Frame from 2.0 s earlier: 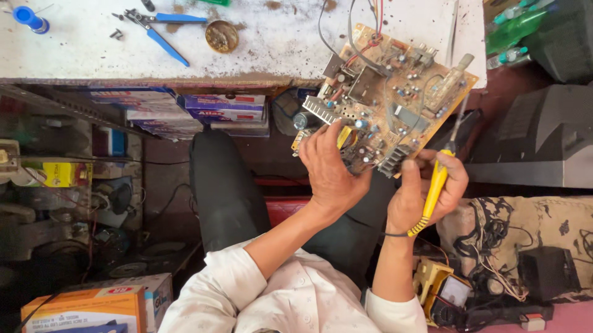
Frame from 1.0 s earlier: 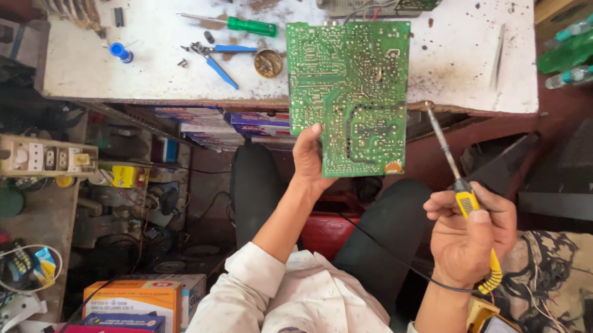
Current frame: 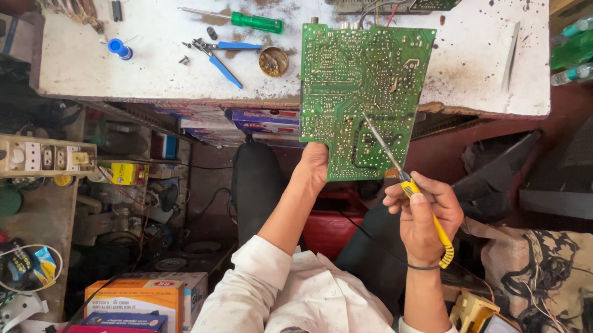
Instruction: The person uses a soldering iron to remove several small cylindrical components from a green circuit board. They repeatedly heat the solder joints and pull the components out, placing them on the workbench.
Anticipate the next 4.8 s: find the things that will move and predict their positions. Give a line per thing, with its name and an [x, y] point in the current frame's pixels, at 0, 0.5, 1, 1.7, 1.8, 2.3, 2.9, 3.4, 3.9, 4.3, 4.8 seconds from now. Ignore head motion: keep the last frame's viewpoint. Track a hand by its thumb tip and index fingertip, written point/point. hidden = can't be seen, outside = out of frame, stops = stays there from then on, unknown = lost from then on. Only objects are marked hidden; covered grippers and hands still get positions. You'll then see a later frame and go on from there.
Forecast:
yellow soldering iron: [408, 185] [406, 185] [403, 180] [399, 179] [399, 179] [398, 182] [393, 184] [391, 184] [390, 182] [387, 183] [385, 184]
right hand: [420, 196]/[418, 177] [420, 197]/[415, 178] [417, 189]/[409, 174] [415, 185]/[401, 172] [415, 185]/[401, 173] [415, 189]/[400, 175] [405, 194]/[398, 180] [404, 192]/[394, 181] [403, 191]/[393, 181] [397, 193]/[391, 179] [395, 193]/[388, 179]

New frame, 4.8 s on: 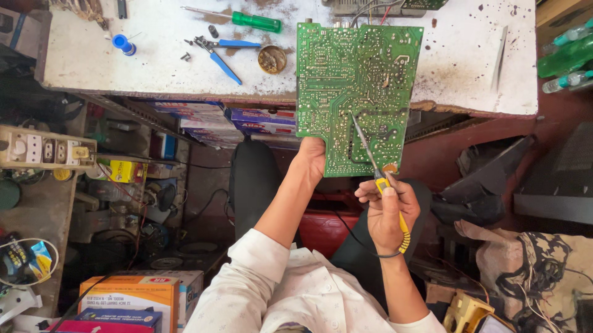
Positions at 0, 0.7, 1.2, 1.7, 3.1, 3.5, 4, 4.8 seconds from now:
right hand: [390, 190]/[384, 176] [387, 192]/[382, 177] [401, 193]/[397, 176] [396, 192]/[392, 175] [389, 194]/[389, 178] [397, 193]/[393, 177] [402, 189]/[390, 177] [391, 191]/[386, 177]

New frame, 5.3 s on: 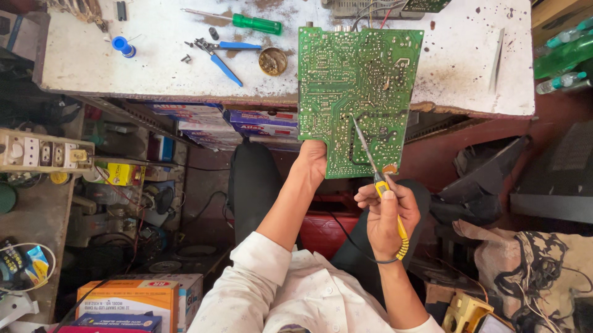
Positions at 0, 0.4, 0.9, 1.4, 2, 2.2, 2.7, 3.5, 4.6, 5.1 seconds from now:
right hand: [390, 193]/[383, 181] [390, 194]/[383, 181] [388, 196]/[385, 181] [390, 194]/[389, 179] [389, 194]/[390, 177] [390, 191]/[392, 174] [387, 187]/[390, 169] [389, 185]/[392, 167] [381, 192]/[385, 174] [381, 194]/[386, 177]

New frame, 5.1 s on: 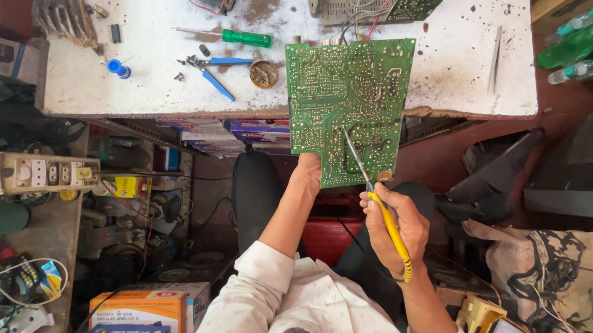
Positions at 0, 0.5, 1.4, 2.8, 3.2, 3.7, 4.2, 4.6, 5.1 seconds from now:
green circuit board: [348, 111] [348, 110] [349, 110] [355, 100] [362, 99] [365, 101] stops
yellow soldering iron: [372, 192] [377, 191] [373, 190] [392, 168] [398, 170] stops
small blue cylindrical capacitor: hidden hidden hidden [246, 130] [231, 122] [203, 100] [200, 92] [201, 85] [201, 85]
left hand: [329, 129]/[337, 129] [329, 132]/[335, 130] [328, 131]/[333, 130] [240, 137]/[241, 130] [229, 129]/[222, 118] [202, 106]/[196, 93] [195, 100]/[193, 88] [213, 88]/[187, 78] [213, 89]/[190, 77]
right hand: [373, 203]/[377, 186] [381, 202]/[382, 187] [375, 203]/[378, 185] [348, 182]/[376, 173] [353, 183]/[381, 172] [358, 184]/[385, 178] stops

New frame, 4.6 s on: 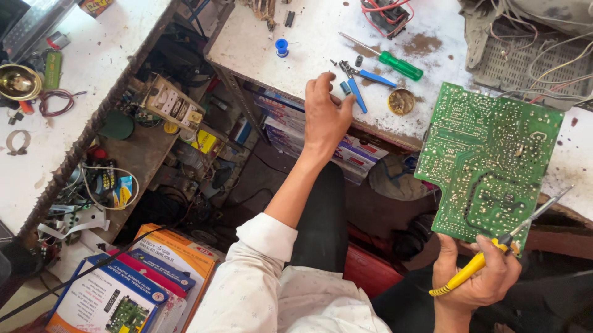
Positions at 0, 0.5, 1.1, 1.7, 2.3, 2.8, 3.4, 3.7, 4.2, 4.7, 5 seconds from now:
green circuit board: [489, 166] [489, 166] [477, 157] [469, 164] [497, 189] [547, 233] [545, 205] [515, 190] [485, 161] stops
yellow soldering iron: [500, 243] [499, 242] [489, 235] [586, 269] [578, 299] [561, 323] [559, 321] [521, 290] [486, 255] [466, 255] [462, 251]
left hand: [352, 95]/[336, 79] [350, 96]/[336, 79] [396, 177]/[401, 168] [388, 164]/[432, 166] [443, 215]/[452, 191] [504, 266]/[509, 225] [510, 271]/[492, 246] [466, 223]/[469, 221] [423, 170]/[446, 169] [422, 169]/[445, 175] [421, 168]/[443, 174]
right hand: [442, 235]/[480, 239] [442, 234]/[479, 239] [436, 226]/[469, 231] outside outside/[582, 303] [516, 298]/[555, 323] [492, 290]/[548, 326] [446, 264]/[504, 294] [485, 282]/[500, 255] [480, 270]/[474, 253] [477, 265]/[468, 248]

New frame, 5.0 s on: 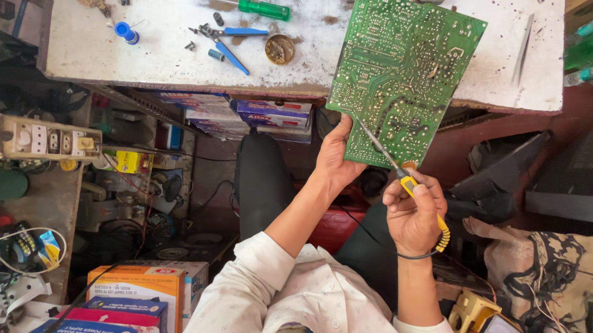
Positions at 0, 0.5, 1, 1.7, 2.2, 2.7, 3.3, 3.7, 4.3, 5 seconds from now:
green circuit board: [403, 83] [402, 82] [403, 81] [401, 80] [401, 80] [399, 79] [404, 70] [412, 71] [400, 82] [402, 84]
yellow soldering iron: [406, 179] [405, 179] [404, 179] [398, 179] [395, 182] [391, 184] [333, 112] [310, 83] [411, 187] [403, 183]
left hand: [345, 112]/[367, 110] [344, 113]/[365, 109] [345, 112]/[365, 109] [345, 113]/[366, 109] [346, 114]/[366, 107] [342, 114]/[363, 107] [343, 124]/[340, 131] [354, 117]/[350, 115] [344, 114]/[361, 109] [346, 116]/[365, 110]
right hand: [422, 187]/[410, 174] [422, 186]/[409, 174] [422, 185]/[408, 174] [417, 185]/[399, 179] [412, 189]/[397, 183] [403, 194]/[398, 181] [339, 119]/[338, 105] [310, 80]/[308, 79] [424, 194]/[420, 182] [419, 186]/[407, 181]

